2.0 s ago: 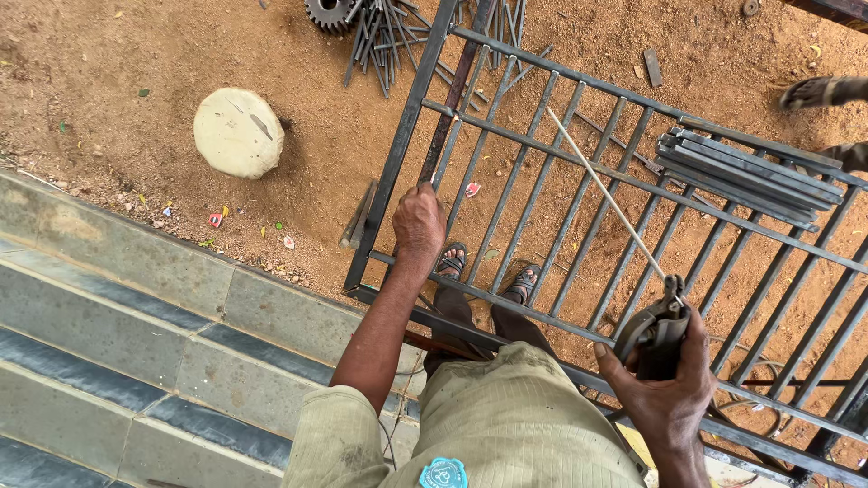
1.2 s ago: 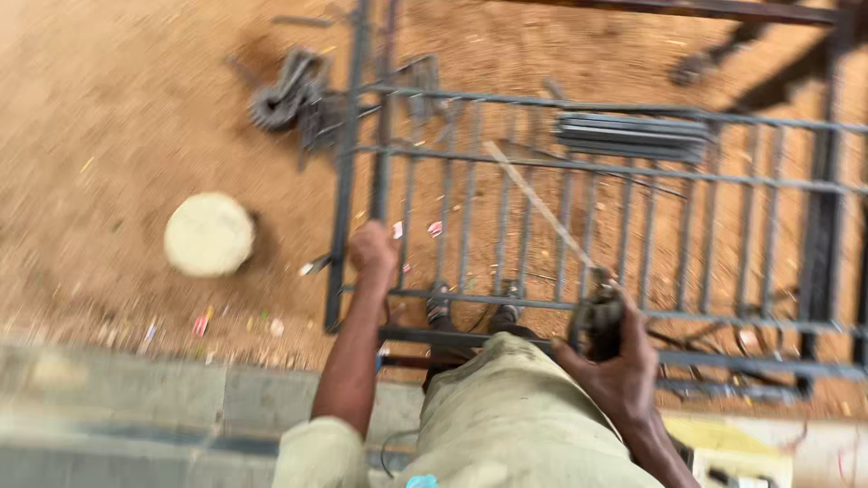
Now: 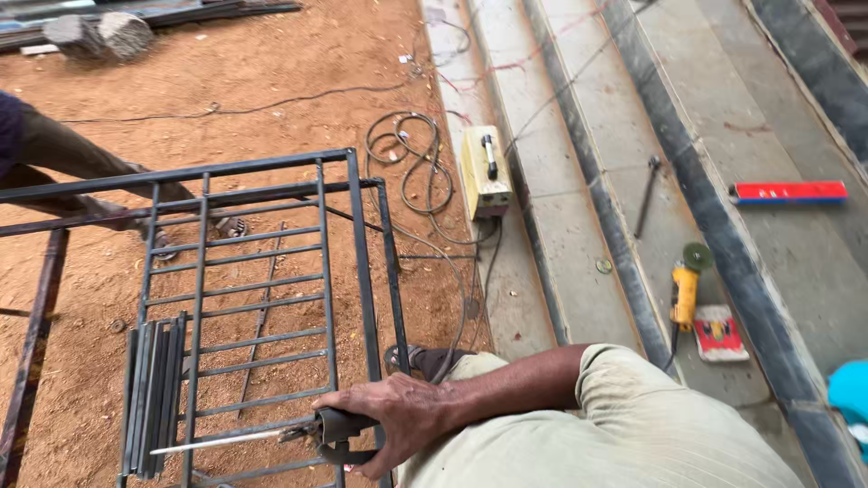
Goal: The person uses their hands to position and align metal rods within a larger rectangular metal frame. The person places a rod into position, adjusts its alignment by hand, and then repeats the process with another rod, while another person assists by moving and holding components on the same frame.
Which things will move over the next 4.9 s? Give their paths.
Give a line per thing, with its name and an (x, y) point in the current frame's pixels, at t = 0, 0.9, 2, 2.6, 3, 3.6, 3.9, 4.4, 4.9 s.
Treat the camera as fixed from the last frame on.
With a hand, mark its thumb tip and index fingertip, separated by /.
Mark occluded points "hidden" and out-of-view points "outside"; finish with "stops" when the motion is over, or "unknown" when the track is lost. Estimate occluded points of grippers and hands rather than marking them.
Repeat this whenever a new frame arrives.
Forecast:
black welding electrode holder with electrode: (332, 432) (330, 329) (333, 235) (335, 241) (330, 241) (332, 280) (335, 282) (419, 168) (425, 206)
short square metal rod: hidden hidden (119, 295) (117, 301) (64, 412) (234, 461) (233, 457) (236, 478) outside
left hand: (249, 435)/(248, 437) outside (110, 326)/(117, 318) (110, 308)/(112, 306) (79, 414)/(86, 423) (232, 457)/(235, 463) (236, 454)/(240, 458) (217, 481)/(226, 485) outside
right hand: (363, 473)/(316, 403) (340, 373)/(305, 308) (332, 275)/(320, 218) (337, 279)/(326, 229) (337, 279)/(321, 232) (342, 315)/(318, 267) (344, 317)/(322, 271) (413, 208)/(423, 163) (409, 221)/(429, 186)

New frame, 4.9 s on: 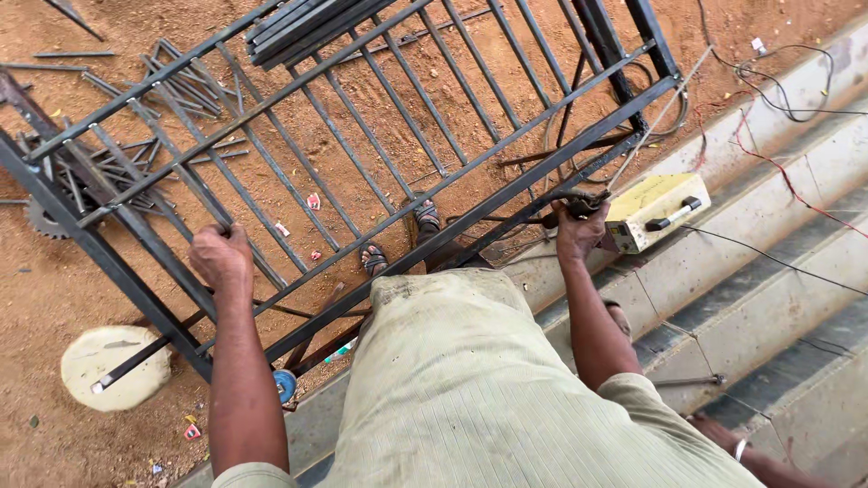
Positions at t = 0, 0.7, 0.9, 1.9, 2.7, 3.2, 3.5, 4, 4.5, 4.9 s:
short square metal rod: (228, 228) (259, 206) (262, 204) (271, 194) (266, 196) (269, 194) stops
left hand: (236, 231)/(229, 231) (262, 203)/(261, 210) (268, 203)/(263, 210) (256, 178)/(260, 184) (260, 179)/(262, 183) (271, 193)/(273, 206) stops
right hand: (555, 202)/(603, 196) (569, 199)/(583, 193) (572, 204)/(590, 207) (222, 123)/(220, 112) (242, 130)/(244, 118) (230, 134)/(230, 115) (230, 130)/(243, 115) stops

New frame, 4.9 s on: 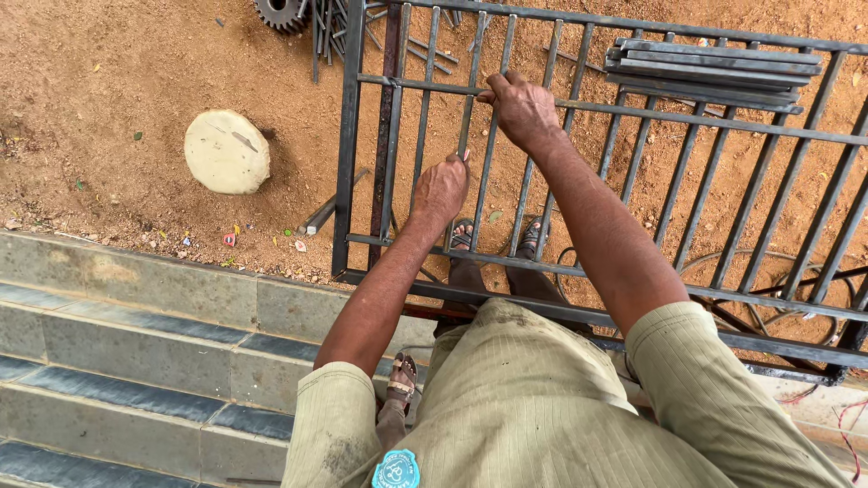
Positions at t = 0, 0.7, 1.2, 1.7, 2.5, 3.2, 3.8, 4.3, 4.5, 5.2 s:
left hand: (457, 168)/(451, 171) (463, 155)/(456, 168) (472, 166)/(461, 171) (470, 167)/(462, 177) (468, 164)/(461, 172) (470, 149)/(464, 160) (477, 151)/(463, 155) (475, 151)/(463, 158) (478, 150)/(467, 156) (471, 151)/(462, 158)
right hand: (479, 96)/(494, 92) (468, 204)/(479, 180) (447, 254)/(465, 230) (448, 268)/(462, 243) (447, 264)/(459, 258) (450, 251)/(454, 255) (439, 255)/(455, 251) (450, 240)/(460, 248) (447, 242)/(458, 248) (448, 231)/(462, 231)

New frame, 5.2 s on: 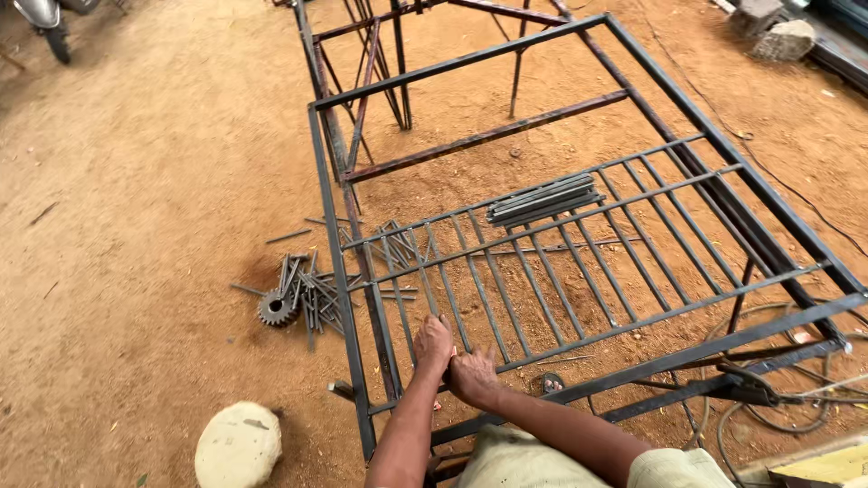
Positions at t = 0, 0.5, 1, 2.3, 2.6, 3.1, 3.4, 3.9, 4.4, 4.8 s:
short square metal rod: (437, 323) (431, 324) (420, 319) stops
left hand: (441, 316)/(439, 327) (439, 320)/(435, 331) (429, 321)/(425, 334) (430, 316)/(427, 326) (432, 317)/(430, 331) (422, 279)/(418, 288) stops
right hand: (445, 375)/(457, 373) (438, 383)/(453, 369) (433, 387)/(443, 378) (436, 376)/(447, 369) (437, 378)/(447, 369) (434, 374)/(447, 374) (431, 373)/(447, 374) (434, 369)/(448, 370) (428, 373)/(444, 371) (428, 373)/(443, 371)

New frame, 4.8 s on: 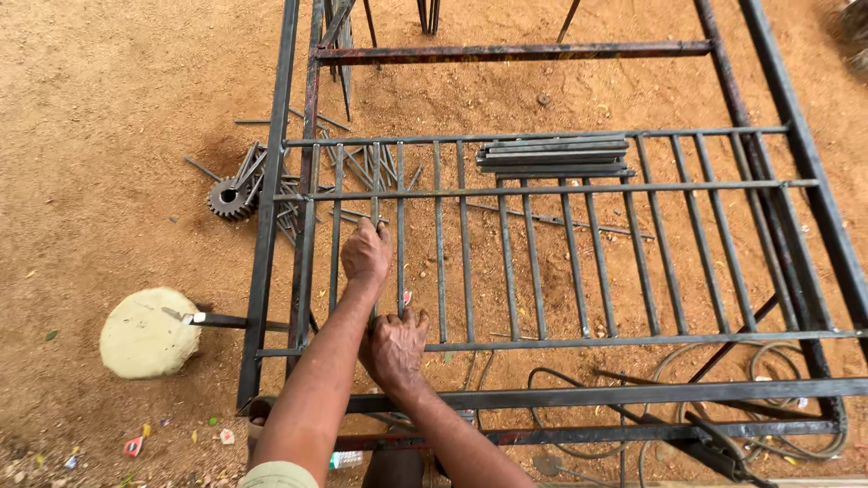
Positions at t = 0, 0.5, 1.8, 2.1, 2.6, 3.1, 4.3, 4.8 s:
short square metal rod: (374, 266) (370, 266) (379, 277) (381, 276) (388, 279) (394, 288) stops
left hand: (380, 226)/(372, 234) (378, 228)/(370, 235) (382, 227)/(372, 226) (385, 228)/(374, 228) (394, 233)/(384, 236) (397, 253)/(383, 234) (403, 300)/(383, 268) (403, 296)/(385, 269)
right hand: (361, 331)/(379, 332) (361, 326)/(376, 340) (370, 339)/(384, 337) (373, 336)/(385, 336) (380, 342)/(392, 341) (384, 346)/(393, 349) (407, 285)/(419, 261) (416, 275)/(422, 261)

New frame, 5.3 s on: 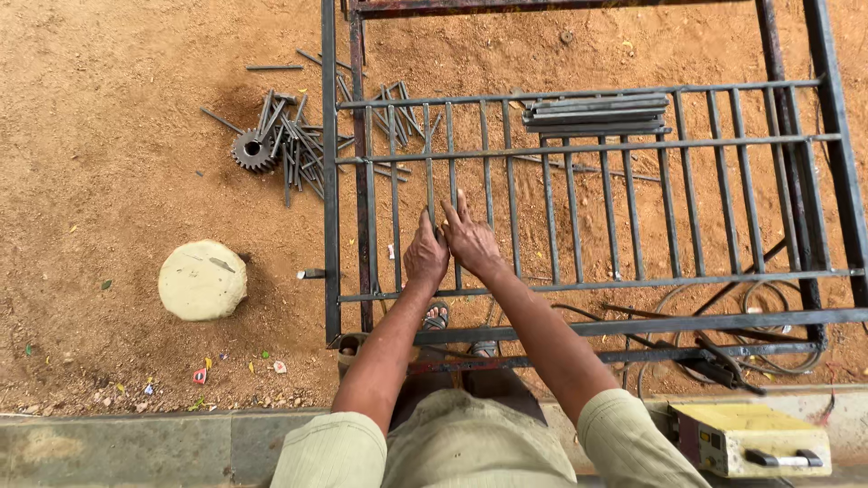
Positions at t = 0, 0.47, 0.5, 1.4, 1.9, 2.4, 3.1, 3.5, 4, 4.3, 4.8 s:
left hand: (439, 230)/(420, 209) (439, 240)/(417, 216) (439, 242)/(417, 217) (438, 244)/(419, 221) (439, 251)/(426, 241) (438, 276)/(428, 276) (433, 273)/(423, 274) (434, 278)/(427, 282) stops
right hand: (443, 224)/(446, 199) (442, 239)/(447, 207) (441, 241)/(448, 207) (440, 241)/(446, 198) (443, 243)/(449, 201) (442, 256)/(448, 221) (448, 264)/(448, 232) (450, 243)/(454, 247) (422, 177)/(431, 191) (426, 179)/(431, 187) (429, 179)/(431, 186)

